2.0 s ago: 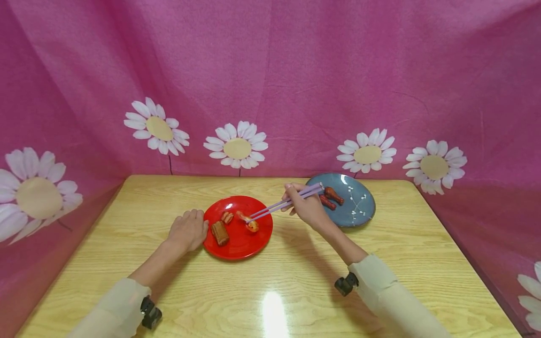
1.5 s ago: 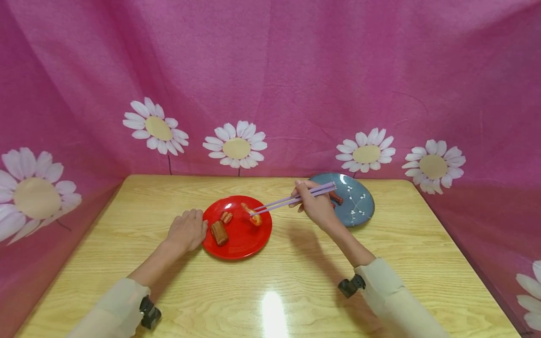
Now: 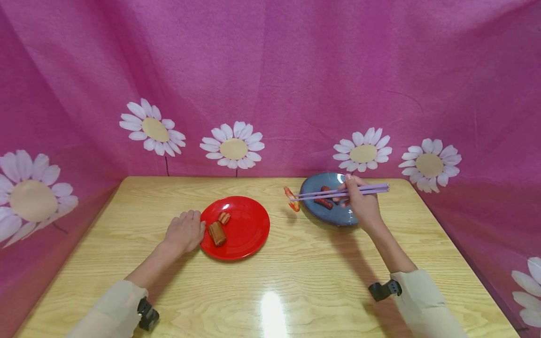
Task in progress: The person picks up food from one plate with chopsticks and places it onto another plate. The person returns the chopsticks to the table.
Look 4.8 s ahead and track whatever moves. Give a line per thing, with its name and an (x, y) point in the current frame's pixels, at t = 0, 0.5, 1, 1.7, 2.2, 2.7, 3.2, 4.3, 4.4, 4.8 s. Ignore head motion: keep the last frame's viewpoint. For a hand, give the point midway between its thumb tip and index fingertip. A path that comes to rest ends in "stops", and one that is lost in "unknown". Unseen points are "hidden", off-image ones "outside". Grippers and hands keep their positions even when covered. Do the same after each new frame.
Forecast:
purple chopsticks: (341, 193) (352, 193) (362, 196) (375, 200) (383, 201) (389, 203) (391, 204) (387, 205) stops
orange shrimp: (292, 200) (302, 197) (312, 200) (324, 203) (332, 206) (337, 208) stops
right hand: (343, 181) (354, 181) (363, 183) (374, 188) (382, 190) (386, 192) (387, 192) (384, 193) stops

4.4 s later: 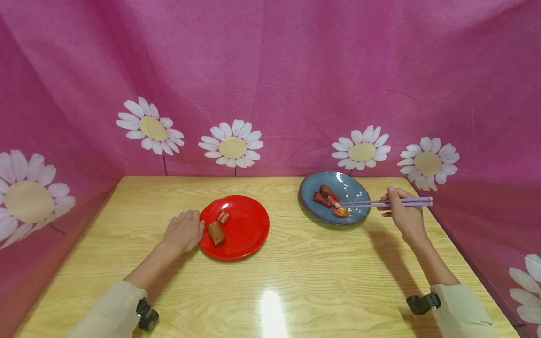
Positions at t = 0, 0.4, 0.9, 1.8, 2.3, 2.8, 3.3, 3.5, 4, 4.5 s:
purple chopsticks: (385, 204) (385, 200) (369, 198) (343, 197) (329, 196) (321, 197) (312, 198) (309, 198) (297, 199) (290, 200)
right hand: (383, 192) (383, 188) (368, 186) (341, 186) (329, 185) (319, 186) (313, 187) (309, 187) (299, 187) (292, 189)

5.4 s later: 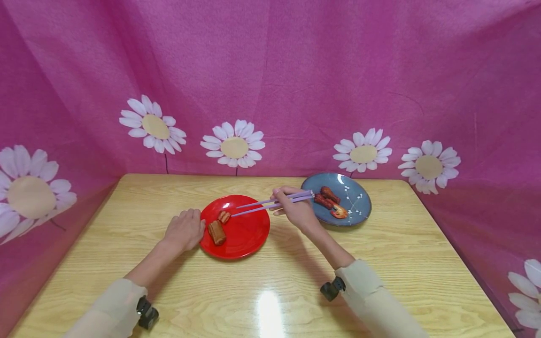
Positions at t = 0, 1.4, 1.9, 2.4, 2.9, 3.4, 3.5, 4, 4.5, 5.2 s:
purple chopsticks: (273, 204) (257, 204) (251, 202) (250, 197) (250, 195) (252, 193) (254, 192) (260, 191) (268, 188) (289, 181)
small striped pork belly piece: (224, 217) (224, 217) (224, 217) (229, 217) (230, 216) (233, 214) (234, 214) (236, 210) (241, 206) (260, 197)
right hand: (275, 193) (259, 195) (252, 194) (248, 190) (247, 188) (250, 186) (251, 186) (258, 183) (266, 179) (287, 173)

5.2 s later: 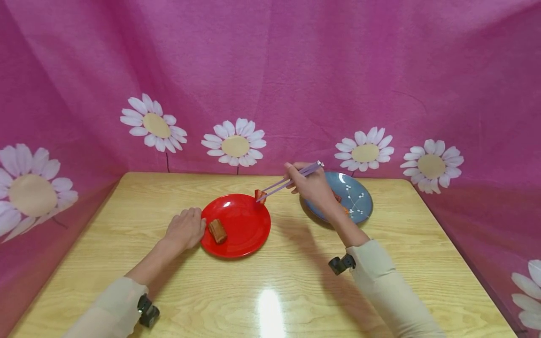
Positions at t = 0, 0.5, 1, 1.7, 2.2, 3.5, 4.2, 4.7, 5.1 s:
purple chopsticks: (290, 180) (308, 177) (321, 174) (334, 174) (347, 175) (372, 179) (379, 183) (379, 187) (381, 188)
small striped pork belly piece: (260, 196) (276, 192) (288, 189) (301, 187) (312, 187) (336, 192) (346, 196) (348, 200) (349, 202)
right hand: (287, 172) (304, 168) (315, 167) (329, 165) (342, 167) (364, 170) (371, 174) (373, 178) (373, 180)

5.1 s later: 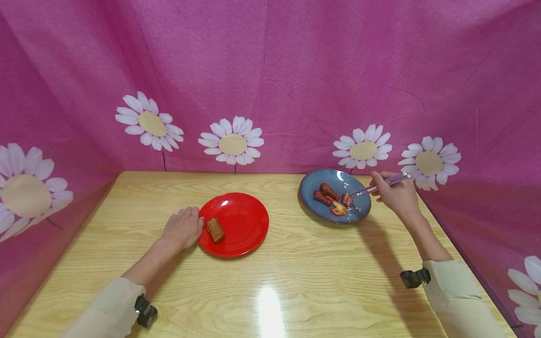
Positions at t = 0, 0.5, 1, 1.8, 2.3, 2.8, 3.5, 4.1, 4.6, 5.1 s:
purple chopsticks: (379, 186) (379, 186) (379, 185) (350, 188) (331, 191) (316, 192) (299, 195) (287, 201) (278, 204) (269, 208)
right hand: (371, 178) (370, 179) (370, 177) (347, 179) (329, 183) (316, 182) (299, 185) (289, 190) (281, 192) (273, 195)

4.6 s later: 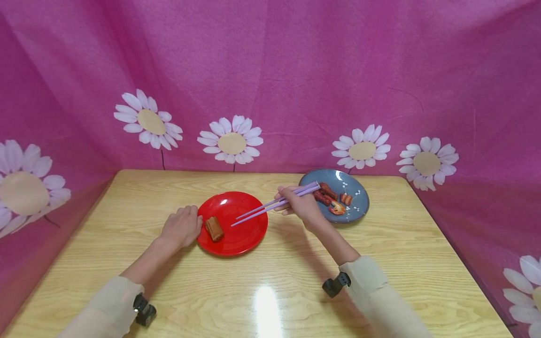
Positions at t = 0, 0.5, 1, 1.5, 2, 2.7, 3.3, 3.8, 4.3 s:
purple chopsticks: (277, 204) (269, 207) (262, 210) (256, 210) (253, 209) (253, 209) (256, 209) (258, 210) (250, 211)
right hand: (280, 191) (272, 194) (267, 197) (261, 197) (260, 196) (260, 197) (264, 197) (266, 198) (256, 198)

